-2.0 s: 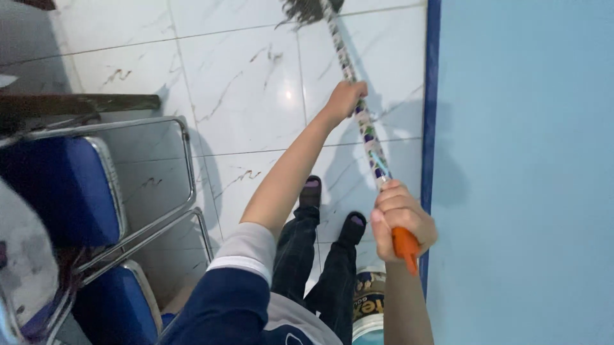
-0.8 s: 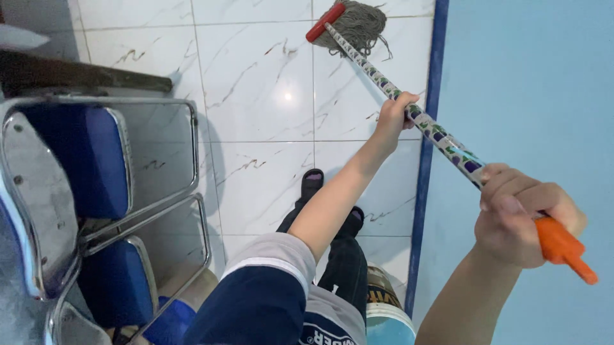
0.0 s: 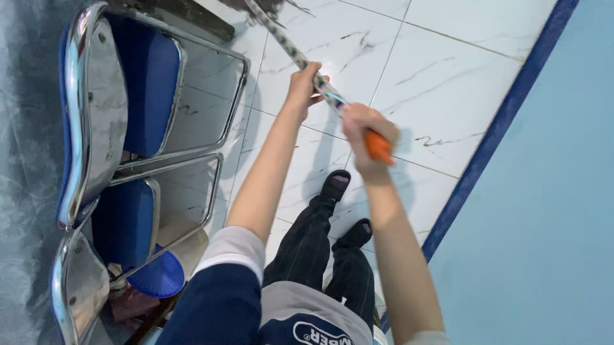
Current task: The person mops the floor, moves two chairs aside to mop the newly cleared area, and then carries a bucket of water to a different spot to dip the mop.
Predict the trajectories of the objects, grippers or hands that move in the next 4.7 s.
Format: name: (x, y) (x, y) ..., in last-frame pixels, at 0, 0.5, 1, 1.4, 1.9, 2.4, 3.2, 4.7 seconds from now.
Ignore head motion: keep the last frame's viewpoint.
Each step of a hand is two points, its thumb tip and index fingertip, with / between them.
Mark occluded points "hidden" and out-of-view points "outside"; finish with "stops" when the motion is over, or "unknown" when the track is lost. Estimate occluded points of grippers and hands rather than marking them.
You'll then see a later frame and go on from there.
string mop with patterned handle: (299, 60) (302, 108) (425, 222) (512, 319) (480, 318) (402, 280) (307, 244) outside
left hand: (319, 64)/(324, 75) (321, 112)/(324, 118) (430, 204)/(427, 207) (507, 281)/(505, 282) (494, 281)/(489, 287) (435, 252)/(434, 259) (345, 213)/(347, 221) outside
right hand: (350, 121)/(356, 128) (340, 188)/(345, 195) outside outside outside outside outside outside

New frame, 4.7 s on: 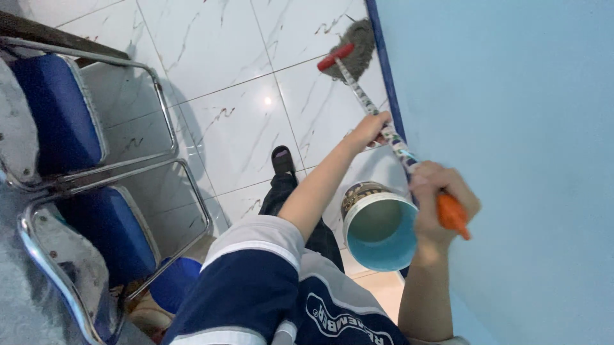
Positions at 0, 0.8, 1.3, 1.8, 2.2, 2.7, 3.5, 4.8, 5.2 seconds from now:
string mop with patterned handle: (370, 108) (322, 141) (235, 133) (200, 184) (224, 204) (328, 196) (377, 222) (218, 233) (267, 252)
left hand: (389, 117)/(388, 131) (349, 131)/(351, 141) (268, 120)/(275, 129) (238, 168)/(245, 175) (258, 189)/(262, 197) (346, 181)/(347, 188) (402, 201)/(400, 211) (249, 209)/(253, 215) (291, 228)/(296, 236)
right hand: (425, 176)/(428, 191) (409, 182)/(417, 196) (279, 170)/(293, 177) (226, 235)/(241, 243) (253, 280)/(268, 290) (366, 291)/(374, 308) (452, 309)/(463, 333) (248, 308)/(262, 314) outside

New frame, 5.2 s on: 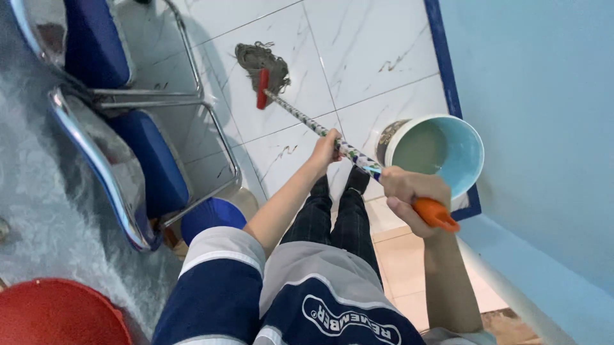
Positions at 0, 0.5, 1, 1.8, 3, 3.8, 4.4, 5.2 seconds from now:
string mop with patterned handle: (322, 131) (417, 128) (418, 126) (333, 111) (579, 38) (556, 20) (535, 26) (384, 106)
left hand: (339, 133)/(343, 144) (432, 134)/(432, 148) (436, 125)/(434, 137) (346, 106)/(354, 114) (569, 89)/(559, 82) (424, 122)/(424, 120) (405, 133)/(407, 135) (387, 153)/(383, 152)
right hand: (391, 198)/(412, 209) (470, 219)/(482, 242) (501, 198)/(519, 222) (425, 119)/(428, 130) outside (601, 27)/outside (612, 2)/(599, 7) (473, 139)/(483, 132)

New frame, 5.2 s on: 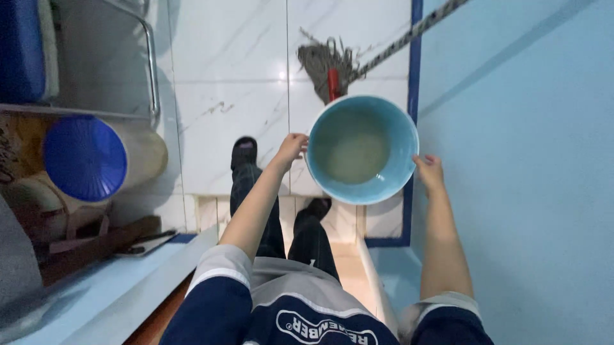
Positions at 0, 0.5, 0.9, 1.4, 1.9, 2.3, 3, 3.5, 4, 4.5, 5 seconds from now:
bucket with light blue interior: (361, 150) (365, 147) (363, 152) (366, 146) (369, 145) (352, 168) (323, 241) (313, 288) (318, 334) outside outside
left hand: (307, 135)/(306, 136) (316, 143)/(304, 136) (304, 139)/(302, 142) (309, 135)/(305, 137) (314, 136)/(307, 135) (300, 164)/(294, 165) (273, 259)/(275, 248) (263, 305)/(265, 293) (271, 328)/(271, 320) outside outside
right hand: (412, 155)/(426, 153) (397, 183)/(400, 179) (399, 185)/(399, 183) (400, 181)/(405, 179) (399, 185)/(409, 175) (388, 199)/(396, 188) (367, 271)/(371, 251) (355, 317)/(357, 299) outside outside outside

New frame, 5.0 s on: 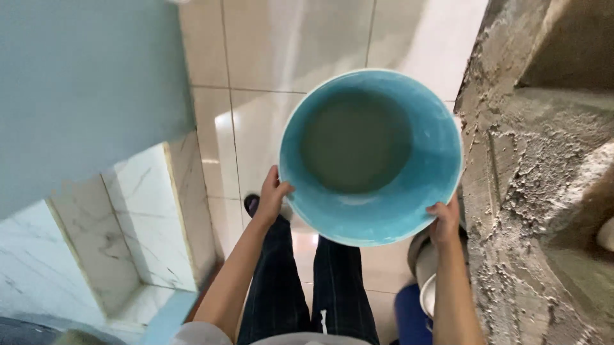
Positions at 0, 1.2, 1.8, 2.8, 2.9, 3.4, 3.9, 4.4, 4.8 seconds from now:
bucket with light blue interior: (370, 156) (444, 104) (447, 96) (419, 176) (419, 176) hidden hidden hidden hidden
left hand: (289, 184)/(290, 172) (355, 108)/(355, 105) (361, 98)/(353, 93) (157, 245)/(172, 227) (118, 275)/(134, 254) outside outside outside outside
right hand: (431, 208)/(436, 177) (435, 182)/(446, 169) (444, 167)/(451, 158) (231, 205)/(230, 188) (187, 230)/(181, 210) outside outside outside outside

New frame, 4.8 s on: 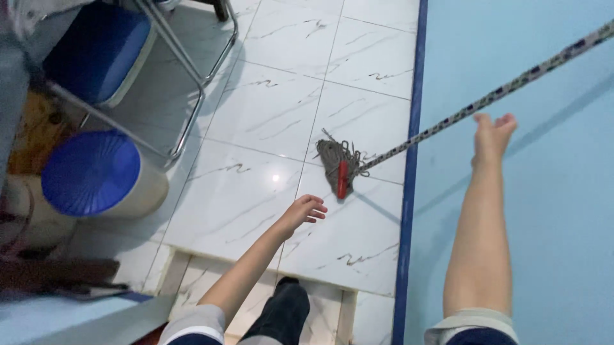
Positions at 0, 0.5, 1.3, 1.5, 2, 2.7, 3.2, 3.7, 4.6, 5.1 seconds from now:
string mop with patterned handle: (470, 109) (467, 106) (427, 171) (433, 184) (371, 191) (236, 190) (193, 207) (273, 238) (432, 289) (310, 317)
left hand: (318, 203)/(321, 202) (335, 177)/(339, 180) (417, 168)/(425, 178) (422, 175)/(423, 183) (380, 178)/(379, 188) (282, 183)/(282, 192) (245, 206)/(247, 214) (308, 236)/(308, 245) (471, 295)/(469, 307) (347, 320)/(343, 335)
right hand: (476, 116)/(505, 112) (490, 85)/(491, 91) (573, 123)/(581, 148) outside (566, 194)/(573, 214) (317, 227)/(328, 237) (247, 269)/(260, 283) outside unknown

